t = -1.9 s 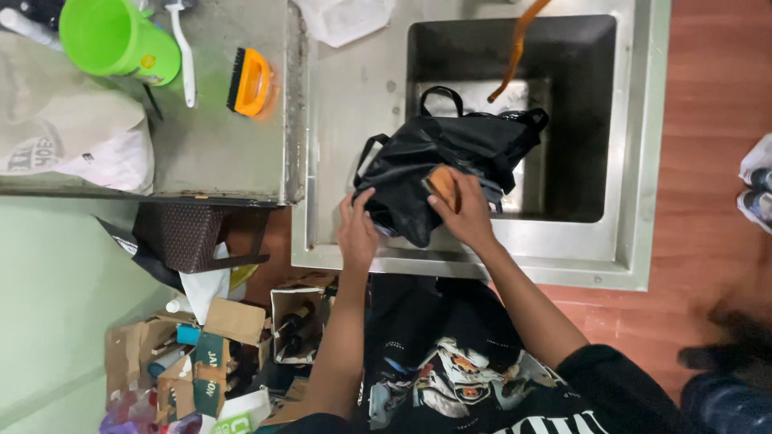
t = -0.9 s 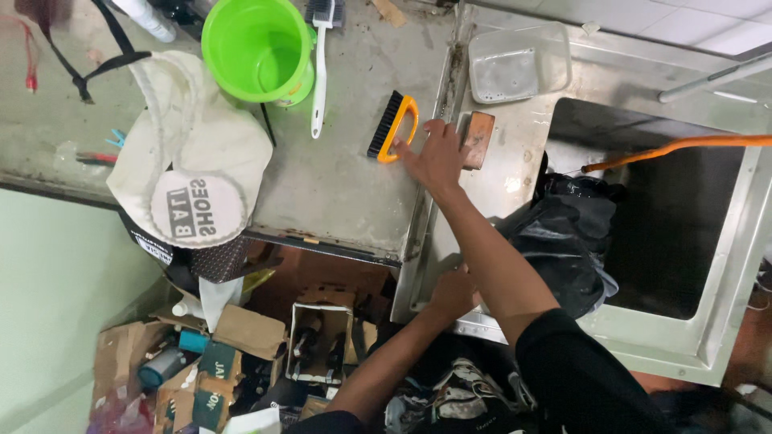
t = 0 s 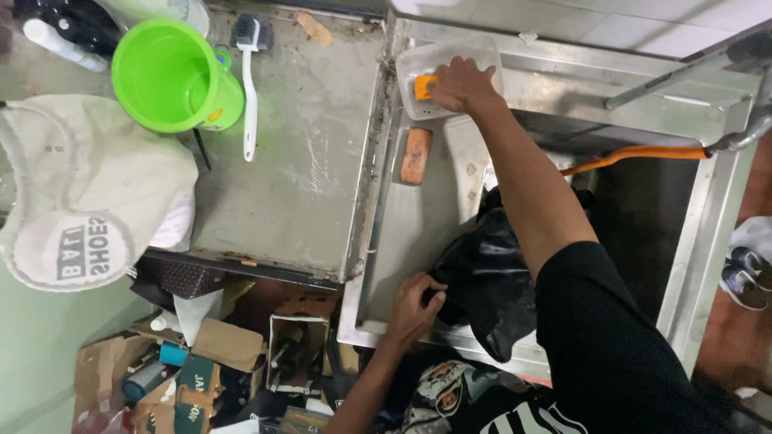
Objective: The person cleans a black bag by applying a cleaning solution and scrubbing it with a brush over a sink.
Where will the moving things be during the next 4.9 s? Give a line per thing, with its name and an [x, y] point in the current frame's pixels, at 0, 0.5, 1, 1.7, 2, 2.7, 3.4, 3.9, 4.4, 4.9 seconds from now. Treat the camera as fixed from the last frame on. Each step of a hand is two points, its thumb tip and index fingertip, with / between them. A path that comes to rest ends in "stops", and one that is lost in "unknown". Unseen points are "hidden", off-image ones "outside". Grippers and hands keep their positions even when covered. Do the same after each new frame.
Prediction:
black bag: [492, 271] [535, 274] [560, 273] [562, 285] [554, 281] [538, 279] [542, 270] [544, 269] [569, 267] [561, 276]
orange scrub brush: [429, 87] [554, 264] [515, 315] [531, 272] [525, 276] [545, 300] [529, 309] [524, 306] [562, 322] [588, 300]
left hand: [440, 297]/[442, 289] [497, 317]/[467, 260] [500, 329]/[487, 280] [492, 328]/[477, 273] [488, 327]/[472, 277] [485, 320]/[456, 279] [488, 299]/[456, 262] [486, 302]/[474, 264] [506, 324]/[521, 300] [502, 325]/[517, 307]
right hand: [431, 83]/[443, 84] [529, 280]/[550, 270] [501, 341]/[520, 318] [508, 300]/[525, 280] [504, 307]/[523, 287] [513, 321]/[534, 304] [506, 325]/[526, 319] [503, 326]/[526, 315] [535, 331]/[565, 320] [557, 318]/[584, 307]

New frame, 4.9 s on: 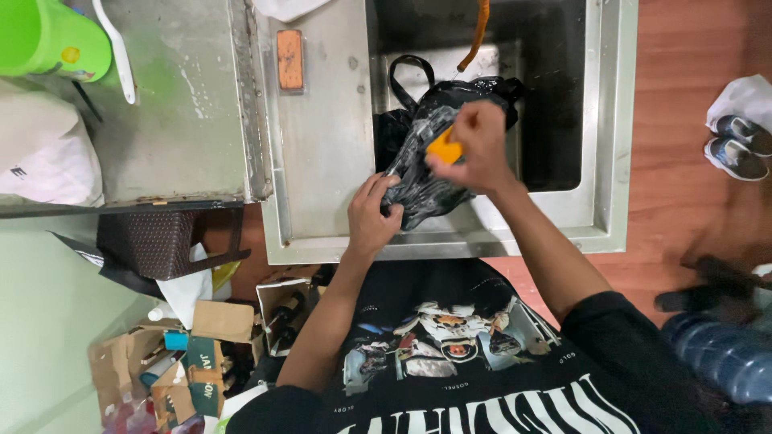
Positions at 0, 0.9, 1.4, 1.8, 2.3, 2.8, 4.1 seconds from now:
black bag: [437, 139] [428, 149] [420, 146] [419, 150] [423, 148] [423, 142] [427, 139]
orange scrub brush: [448, 145] [435, 138] [415, 206] [477, 167] [487, 153] [468, 127] [398, 171]
left hand: [396, 205]/[401, 180] [384, 206]/[374, 176] [362, 199]/[345, 168] [365, 191]/[347, 175] [358, 188]/[342, 175] [408, 206]/[408, 173] [367, 166]/[370, 161]
right hand: [422, 170]/[451, 156] [405, 165]/[432, 149] [399, 220]/[421, 204] [465, 165]/[480, 172] [470, 161]/[477, 167] [445, 152]/[460, 141] [396, 172]/[406, 178]

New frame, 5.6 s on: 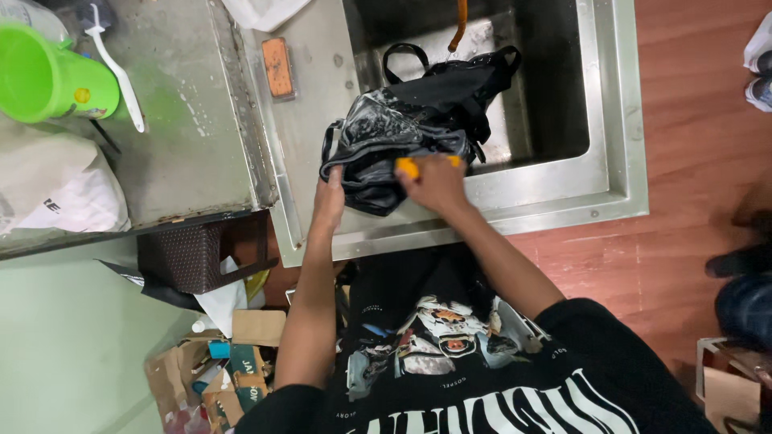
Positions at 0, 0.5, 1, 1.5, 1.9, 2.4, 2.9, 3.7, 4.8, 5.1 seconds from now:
black bag: [413, 127] [411, 127] [410, 134] [406, 140] [396, 141] [398, 134] [404, 132] [416, 125] [409, 118] [411, 153]
orange scrub brush: [416, 166] [438, 168] [477, 152] [411, 154] [422, 123] [405, 144] [470, 122] [435, 180] [566, 87] [512, 37]
left hand: [340, 155]/[335, 157] [347, 162]/[341, 166] [374, 211]/[384, 188] [387, 228]/[396, 212] [390, 229]/[399, 214] [390, 228]/[398, 215] [387, 227]/[398, 213] [430, 137]/[437, 123] [362, 117]/[362, 133] [424, 190]/[406, 202]
right hand: [401, 177]/[412, 169] [417, 179]/[431, 177] [459, 155]/[475, 157] [394, 171]/[405, 155] [389, 155]/[399, 138] [388, 169]/[395, 154] [452, 136]/[463, 134] [422, 204]/[429, 199] [532, 90]/[529, 93] [462, 67]/[494, 82]

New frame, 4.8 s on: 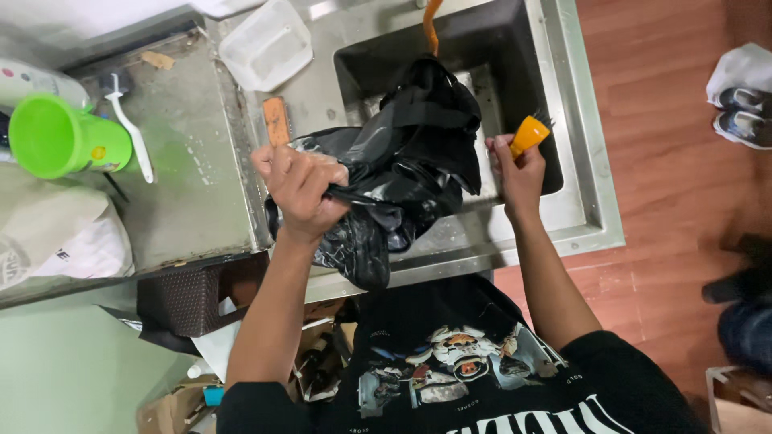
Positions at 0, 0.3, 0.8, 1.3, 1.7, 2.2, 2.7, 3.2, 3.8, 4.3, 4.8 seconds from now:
black bag: [386, 169] [394, 196] [401, 197] [427, 154] [394, 188] [379, 201] [387, 202] [401, 198] [421, 154] [389, 160] [388, 157]
orange scrub brush: [530, 134] [478, 93] [475, 167] [588, 108] [512, 251] [490, 254] [482, 255] [504, 244] [518, 215] [549, 221] [541, 221]
left hand: [344, 170]/[345, 182] [403, 231]/[389, 241] [416, 210]/[403, 226] [346, 116]/[343, 139] [322, 253]/[335, 247] [340, 248]/[343, 218] [397, 206]/[410, 179] [409, 168]/[404, 155] [420, 139]/[419, 128] [410, 201]/[406, 188] [387, 212]/[370, 183]
right hand: [499, 137]/[498, 139] [437, 119]/[467, 130] [457, 173]/[472, 177] [542, 113]/[565, 120] [479, 246]/[494, 253] [466, 262]/[472, 267] [455, 264]/[461, 270] [473, 254]/[483, 262] [498, 227]/[513, 221] [524, 241]/[540, 233] [444, 70]/[464, 41]

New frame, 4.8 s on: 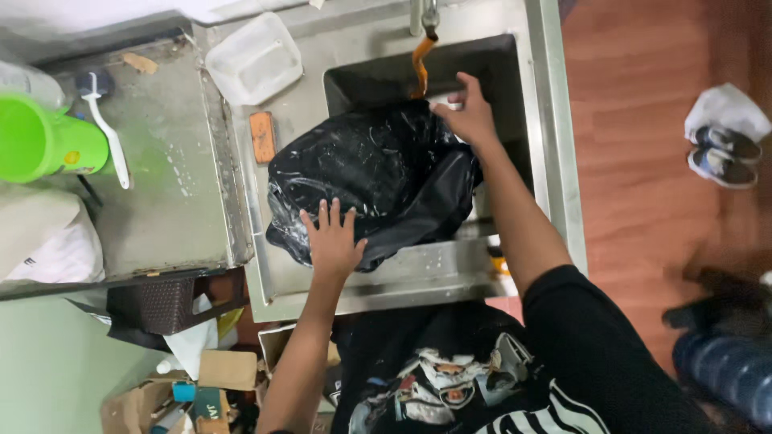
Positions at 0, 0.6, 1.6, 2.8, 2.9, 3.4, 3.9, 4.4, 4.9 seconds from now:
black bag: [372, 183] [367, 180] [356, 190] [365, 187] [365, 188] [360, 188] [358, 191] [356, 196] [352, 196]
orange hose: [419, 64] [456, 95] [447, 174] [494, 137] [488, 137] [466, 147] [436, 149] [417, 144] [401, 145]
left hand: [366, 238]/[351, 207] [374, 232]/[353, 207] [370, 228]/[350, 197] [368, 227]/[382, 211] [367, 227]/[382, 211] [367, 228]/[380, 212] [367, 230]/[373, 214] [321, 208]/[291, 172] [322, 211]/[291, 167]
right hand: [433, 104]/[456, 75] [457, 133]/[453, 132] [420, 205]/[420, 209] [476, 162]/[473, 162] [471, 160]/[469, 162] [437, 169]/[438, 172] [403, 182]/[401, 185] [357, 189]/[354, 186] [341, 183]/[338, 177]

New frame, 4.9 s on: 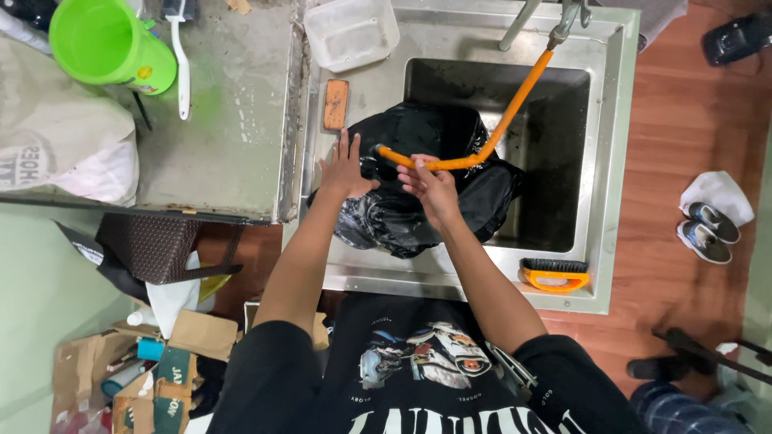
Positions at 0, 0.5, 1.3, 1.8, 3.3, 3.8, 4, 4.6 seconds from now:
black bag: [410, 178] [407, 176] [411, 175] [418, 178] [415, 173] [429, 170] [433, 175] [424, 174]
orange hose: [495, 135] [520, 142] [557, 137] [544, 145] [531, 175] [567, 163] [563, 162] [578, 160]
left hand: [379, 186]/[357, 137] [377, 186]/[356, 139] [364, 182]/[353, 148] [362, 194]/[344, 167] [432, 218]/[410, 209] [447, 222]/[444, 223] [451, 220]/[455, 201] [467, 232]/[449, 218]
right hand: [417, 160]/[413, 155] [448, 163]/[446, 158] [518, 186]/[518, 180] [515, 204]/[517, 199] [478, 207]/[481, 201] [514, 200]/[513, 194] [514, 201]/[513, 195] [540, 201]/[540, 194]

